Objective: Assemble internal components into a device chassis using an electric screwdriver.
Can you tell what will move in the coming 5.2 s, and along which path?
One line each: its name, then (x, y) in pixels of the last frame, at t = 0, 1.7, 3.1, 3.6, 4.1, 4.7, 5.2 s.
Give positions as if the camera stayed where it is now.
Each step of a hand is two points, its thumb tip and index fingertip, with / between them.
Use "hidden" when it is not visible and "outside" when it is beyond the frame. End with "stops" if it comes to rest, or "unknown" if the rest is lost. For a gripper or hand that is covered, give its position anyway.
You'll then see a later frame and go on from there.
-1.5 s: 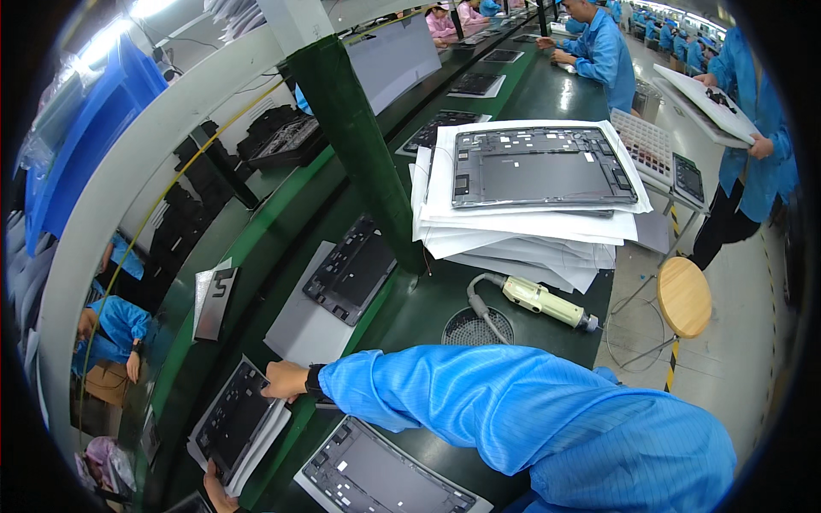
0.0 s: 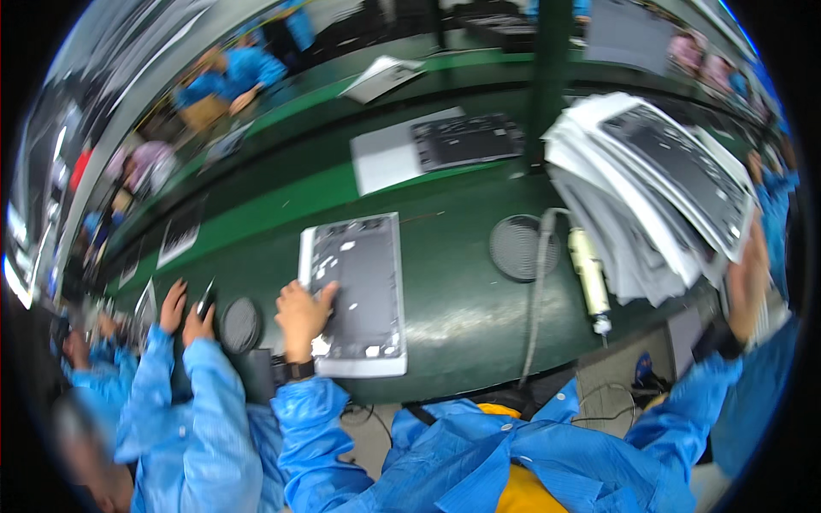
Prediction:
cream electric screwdriver: (589, 276) (583, 273) (567, 262) (572, 262) (562, 254) (563, 238) (605, 274)
gray tablet chassis on white sheet: (357, 289) (266, 200) (223, 224) hidden hidden hidden hidden
gray tablet chassis on white sheet: (467, 141) (467, 141) (317, 184) (390, 153) hidden hidden (452, 317)
left hand: (333, 289)/(297, 288) (248, 197)/(241, 195) (245, 206)/(243, 211) (308, 204)/(308, 213) (374, 257)/(372, 266) (372, 304)/(369, 314) (336, 332)/(330, 342)
right hand: (754, 226)/(742, 206) (585, 313)/(599, 284) (567, 305)/(584, 279) (556, 300)/(579, 276) (551, 289)/(570, 265) (554, 280)/(584, 246) (582, 294)/(618, 248)

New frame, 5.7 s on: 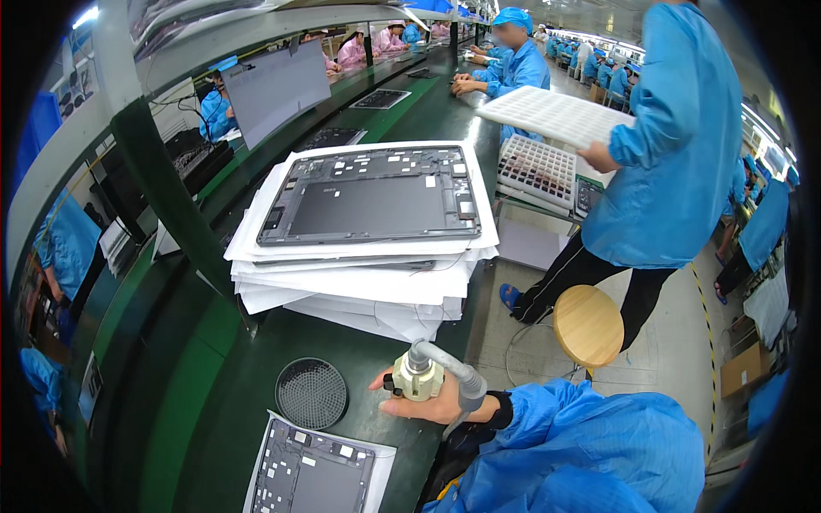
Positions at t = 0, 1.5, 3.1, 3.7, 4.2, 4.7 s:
cream electric screwdriver: (417, 377) (253, 360) (196, 485) (175, 477) (183, 465) (181, 470)
gray tablet chassis on white sheet: (314, 478) outside outside outside outside outside
left hand: outside outside outside outside outside outside/(254, 510)
right hand: (386, 408)/(377, 380) (220, 383)/(230, 384) (188, 479)/(176, 467) (163, 484)/(164, 474) (168, 478)/(172, 469) (169, 485)/(173, 481)

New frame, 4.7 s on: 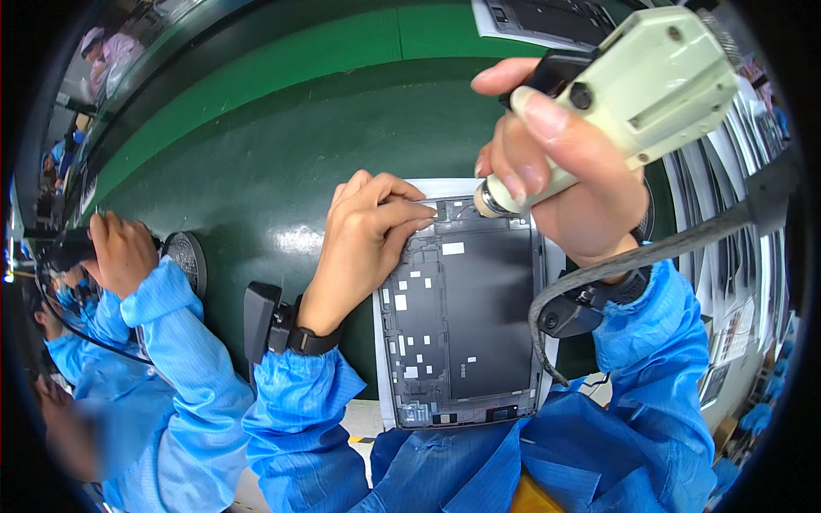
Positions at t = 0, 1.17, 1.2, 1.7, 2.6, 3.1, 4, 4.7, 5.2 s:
cream electric screwdriver: (609, 115) (520, 115) (516, 116) (615, 111) (696, 193) (707, 186) (402, 120) (376, 142) (579, 49)
left hand: (418, 220)/(426, 211) (419, 224)/(425, 219) (419, 224)/(425, 219) (417, 224)/(432, 206) (399, 233)/(401, 205) (380, 236)/(374, 198) unknown
right hand: (529, 84)/(475, 80) (415, 133)/(404, 135) (409, 138)/(402, 146) (536, 102)/(499, 69) (664, 166)/(646, 145) (653, 167)/(647, 164) (363, 128)/(354, 121) (350, 140)/(354, 150) (484, 18)/(427, 8)

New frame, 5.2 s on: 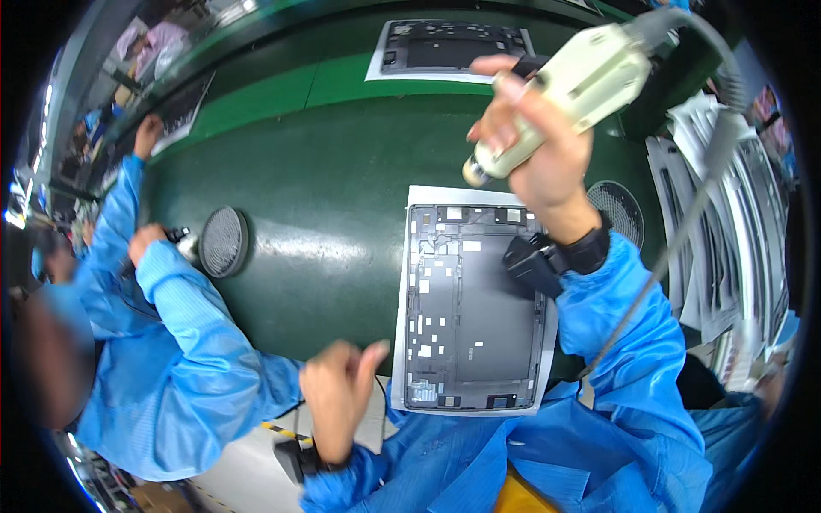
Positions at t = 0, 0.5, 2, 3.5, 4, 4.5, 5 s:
cream electric screwdriver: (564, 100) (724, 233) (686, 270) (617, 317) stops
gray tablet chassis on white sheet: (472, 308) (424, 270) (259, 86) stops
gray tablet chassis on white sheet: (452, 47) (452, 47) (432, 46) (463, 308) (465, 300) stops
left hand: (378, 350)/(360, 358) (323, 321)/(336, 340) (377, 86)/(378, 81) (515, 243)/(494, 215) (495, 224)/(489, 217) (474, 213)/(481, 205) (485, 214)/(475, 193)
right hand: (510, 79)/(476, 65) (690, 214)/(660, 176) (654, 275)/(640, 252) (600, 276)/(581, 244) (530, 215)/(526, 201) (524, 214)/(529, 207) (521, 219)/(530, 210)

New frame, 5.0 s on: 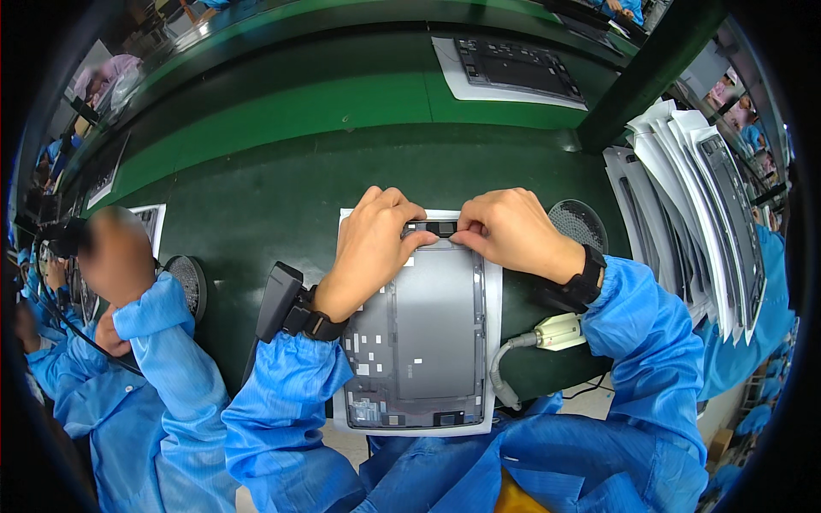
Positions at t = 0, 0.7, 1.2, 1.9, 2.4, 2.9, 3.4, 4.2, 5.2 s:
cream electric screwdriver: (567, 331) (567, 331) (567, 331) (688, 287) (647, 191) (625, 182) (615, 184) (413, 162) (612, 167)
left hand: (429, 237)/(419, 216) (426, 240)/(405, 220) (406, 210)/(393, 204) (360, 244)/(346, 230) (364, 250)/(352, 231) (363, 251)/(354, 230) (374, 246)/(360, 229) (383, 236)/(368, 222) (398, 236)/(361, 225)
right hand: (466, 239)/(474, 230) (458, 237)/(461, 220) (558, 285)/(550, 233) (698, 300)/(686, 237) (605, 169)/(589, 158) (587, 162)/(573, 158) (594, 165)/(582, 154) (412, 156)/(396, 147) (606, 140)/(570, 106)

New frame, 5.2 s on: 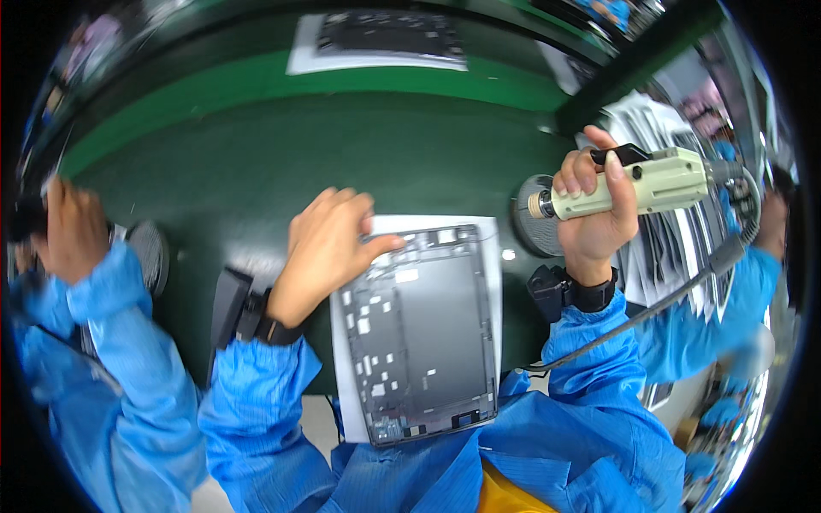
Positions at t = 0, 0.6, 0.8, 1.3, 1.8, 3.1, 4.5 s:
cream electric screwdriver: (625, 187) (629, 196) (628, 195) (624, 196) (614, 193) (402, 196) (596, 303)
gray tablet chassis on white sheet: (421, 333) (395, 336) (393, 336) (400, 335) (417, 329) (403, 345) (288, 52)
gray tablet chassis on white sheet: (389, 36) (389, 36) (389, 36) (389, 36) (389, 36) (389, 36) (427, 51)
left hand: (394, 244)/(355, 233) (375, 250)/(344, 240) (372, 250)/(343, 240) (361, 264)/(349, 234) (358, 269)/(358, 223) (365, 249)/(359, 214) (378, 53)/(379, 60)
right hand: (618, 161)/(583, 123) (589, 177)/(572, 169) (587, 177)/(571, 168) (587, 180)/(572, 172) (632, 170)/(596, 146) (361, 195)/(356, 187) (580, 306)/(583, 288)

